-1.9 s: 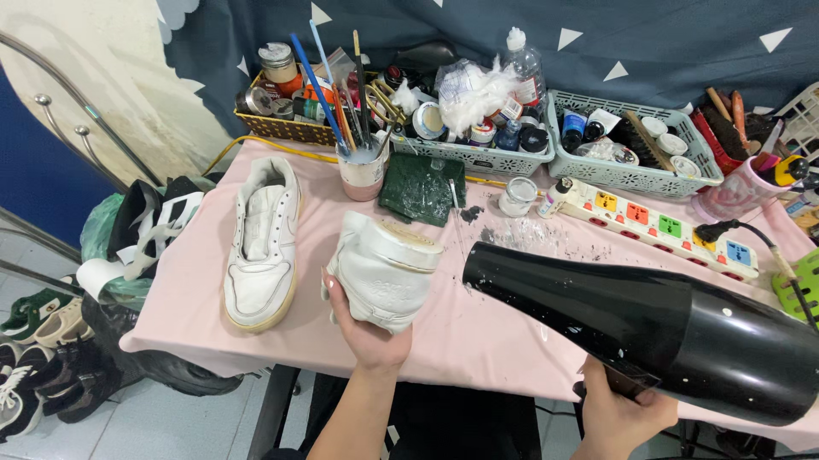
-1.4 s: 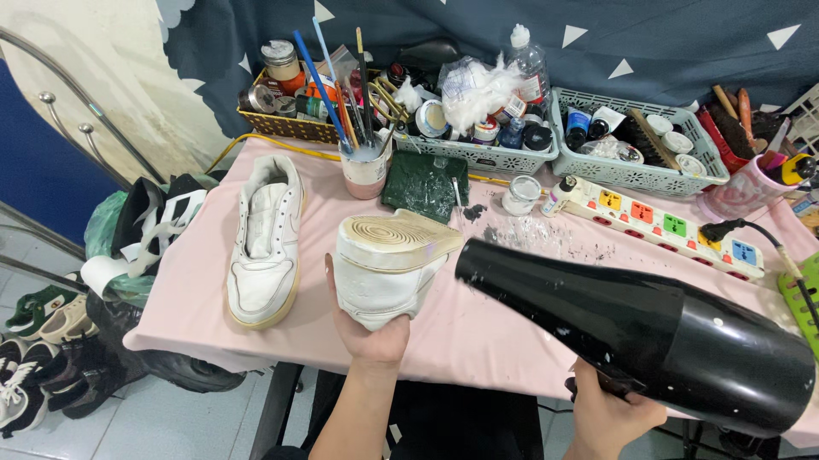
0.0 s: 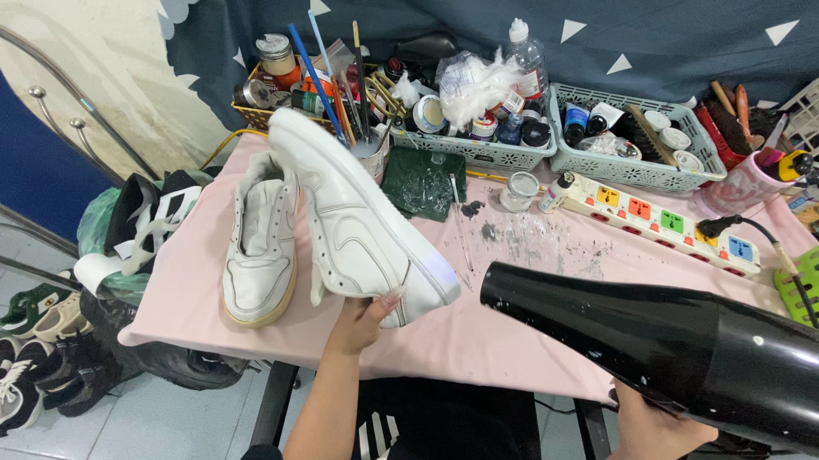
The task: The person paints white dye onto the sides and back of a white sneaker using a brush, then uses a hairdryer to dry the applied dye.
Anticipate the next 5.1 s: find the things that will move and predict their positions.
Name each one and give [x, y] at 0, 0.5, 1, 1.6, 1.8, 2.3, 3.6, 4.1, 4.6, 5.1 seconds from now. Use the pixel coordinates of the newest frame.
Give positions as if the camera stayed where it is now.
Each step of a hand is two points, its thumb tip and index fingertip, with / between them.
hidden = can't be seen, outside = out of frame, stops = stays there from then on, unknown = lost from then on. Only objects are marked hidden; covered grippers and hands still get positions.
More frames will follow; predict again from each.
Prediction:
white sneaker with white sole: [362, 227] [391, 225] [401, 238] [408, 247] [405, 249] [399, 261] [414, 267] [414, 267] [411, 241] [383, 205]
black hairdryer: [678, 351] [664, 357] [671, 332] [688, 310] [685, 316] [649, 231] [603, 217] stops
left hand: [395, 296]/[392, 270] [385, 289]/[395, 255] [382, 302]/[394, 259] [381, 319]/[397, 272] [373, 316]/[389, 269] [346, 294]/[379, 262] [352, 288]/[388, 265] [354, 286]/[386, 257] [360, 295]/[389, 268] [358, 275]/[372, 227]
right hand: [616, 358]/[665, 353] [661, 362]/[753, 346] [704, 375]/[743, 328] [760, 385]/[769, 312] [677, 342]/[783, 342] [630, 283]/[658, 279] [487, 281]/[499, 278] [514, 248]/[520, 241] [466, 258]/[467, 244] [434, 227]/[443, 211]

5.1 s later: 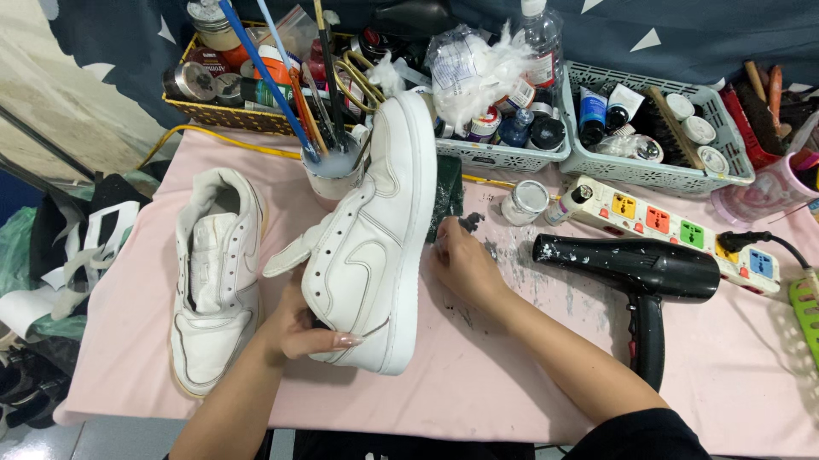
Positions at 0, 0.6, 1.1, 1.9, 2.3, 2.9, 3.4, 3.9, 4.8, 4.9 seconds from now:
white sneaker with white sole: [371, 249] [397, 257] [404, 275] [398, 272] [406, 268] [405, 271] [398, 284] stops
clear-handled paintbrush: hidden [517, 268] [637, 229] [581, 215] [570, 238] [643, 225] [586, 278] [579, 276] [579, 276] [571, 289]
left hand: [343, 345]/[359, 281] [369, 334]/[387, 290] [379, 330]/[396, 300] [382, 292]/[384, 260] [390, 284]/[392, 251] [392, 281]/[399, 262] [383, 281]/[394, 263] stops
right hand: [433, 254]/[443, 235] [519, 272]/[515, 259] [618, 223]/[615, 219] [547, 227]/[546, 224] [518, 245]/[524, 239] [626, 221]/[628, 224] [563, 277]/[579, 274] [549, 270]/[564, 269] [553, 270]/[568, 268] [539, 283]/[552, 279]

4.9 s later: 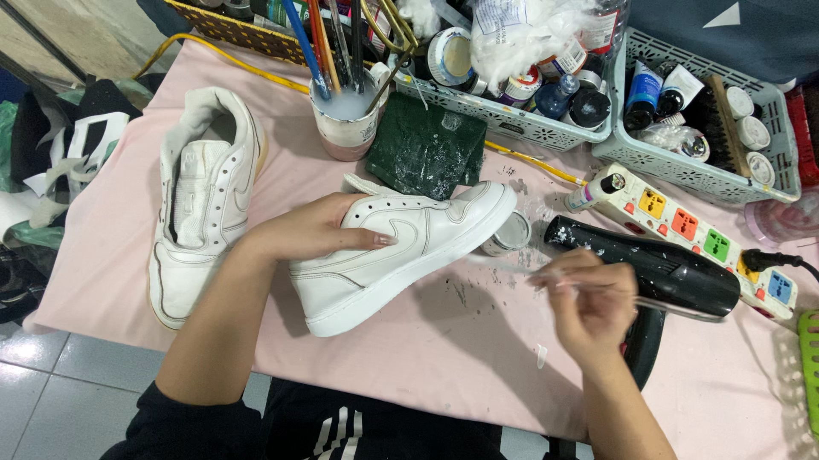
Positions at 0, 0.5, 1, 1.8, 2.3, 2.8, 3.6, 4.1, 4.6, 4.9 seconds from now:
clear-handled paintbrush: [599, 293] [571, 296] [553, 296] [553, 306] [538, 304] [534, 338] [452, 377] [508, 327] [461, 350] [470, 373]
right hand: [553, 274]/[569, 272] [536, 284]/[552, 281] [523, 287]/[537, 283] [522, 295]/[538, 292] [510, 294]/[526, 291] [496, 321]/[513, 316] [431, 336]/[441, 349] [501, 317]/[507, 326] [440, 339]/[450, 342] [450, 336]/[463, 349]

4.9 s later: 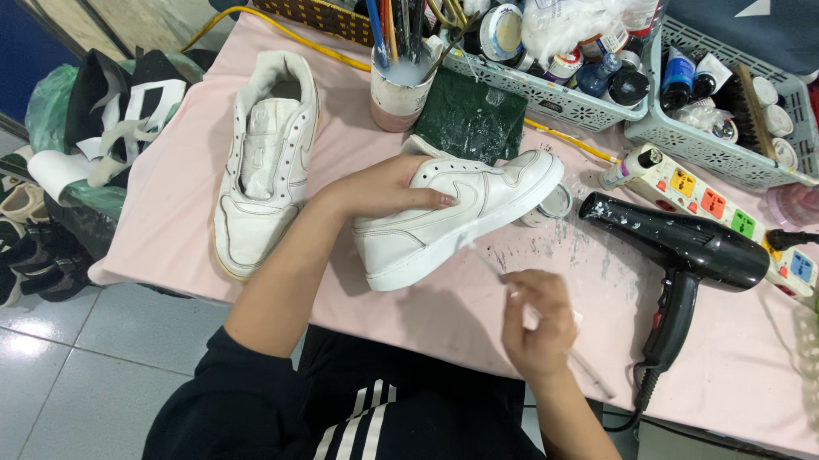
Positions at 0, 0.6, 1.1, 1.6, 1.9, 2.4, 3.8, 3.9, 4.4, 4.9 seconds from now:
white sneaker with white sole: [454, 213] [456, 214] [457, 215] [459, 214] [461, 215] [460, 217] [464, 206] [466, 199] [471, 198] [475, 199]
clear-handled paintbrush: [535, 313] [559, 306] [513, 322] [488, 360] [545, 317] [519, 322] [621, 211] [626, 213] [661, 256] [577, 316]
left hand: [449, 206]/[464, 180] [451, 209]/[465, 182] [455, 209]/[469, 182] [456, 210]/[470, 182] [459, 210]/[471, 181] [459, 212]/[474, 183] [450, 220]/[444, 213] [455, 222]/[450, 209] [446, 243]/[446, 211] [445, 257]/[461, 199]
right hand: [512, 283]/[529, 291] [526, 284]/[538, 285] [488, 309]/[499, 310] [467, 334]/[477, 335] [510, 298]/[524, 297] [486, 301]/[497, 302] [582, 204]/[597, 202] [593, 204]/[608, 206] [672, 246]/[671, 261] [558, 295]/[575, 302]

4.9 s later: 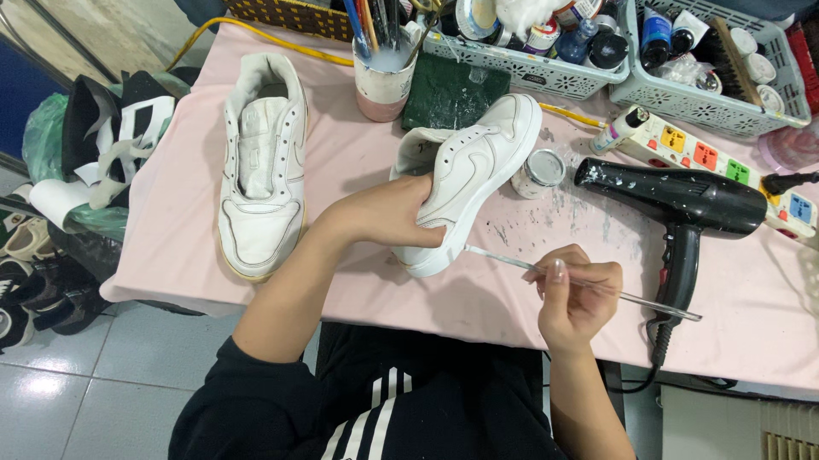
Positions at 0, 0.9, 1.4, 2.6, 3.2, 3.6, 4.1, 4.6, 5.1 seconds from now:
white sneaker with white sole: [465, 179] [465, 181] [465, 179] [463, 179] [462, 180] [457, 180] [455, 192] [449, 205] [433, 199]
clear-handled paintbrush: [576, 281] [561, 273] [561, 259] [568, 241] [559, 246] [590, 226] [692, 274] [689, 301] [592, 263]
left hand: [441, 238]/[451, 181] [439, 241]/[450, 182] [437, 241]/[450, 180] [451, 202]/[456, 182] [449, 203]/[455, 180] [446, 205]/[449, 182] [429, 203]/[440, 177] [410, 211]/[423, 198] [403, 200]/[411, 192]
right hand: [555, 263]/[573, 267] [534, 254]/[550, 257] [535, 242]/[550, 245] [545, 231]/[560, 231] [534, 241]/[551, 238] [562, 211]/[576, 209] [682, 256]/[693, 268] [674, 281]/[685, 294] [566, 251]/[583, 251]

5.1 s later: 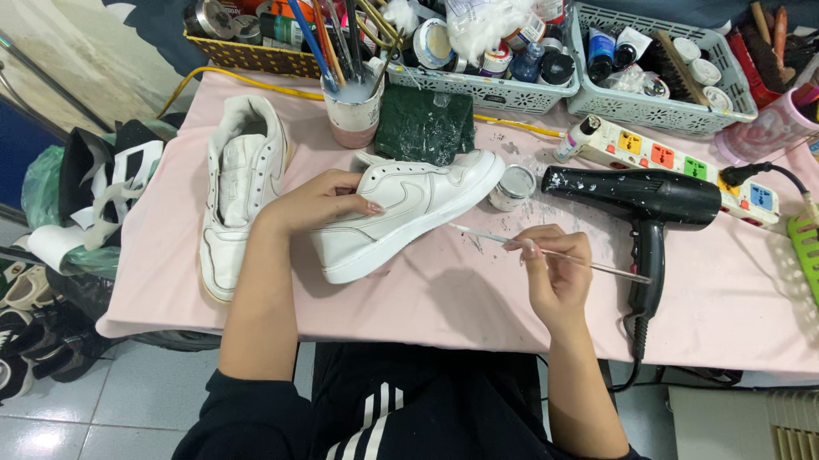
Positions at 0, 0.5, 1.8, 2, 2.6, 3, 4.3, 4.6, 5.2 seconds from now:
clear-handled paintbrush: [550, 253] [546, 254] [479, 297] [464, 299] [567, 243] [534, 256] [568, 232] [604, 214] [581, 222]
right hand: [526, 245]/[541, 243] [526, 237]/[539, 240] [457, 273]/[468, 277] [445, 289]/[453, 287] [540, 224]/[551, 228] [503, 243]/[510, 241] [540, 224]/[553, 225] [571, 200]/[581, 204] [549, 199]/[561, 199]

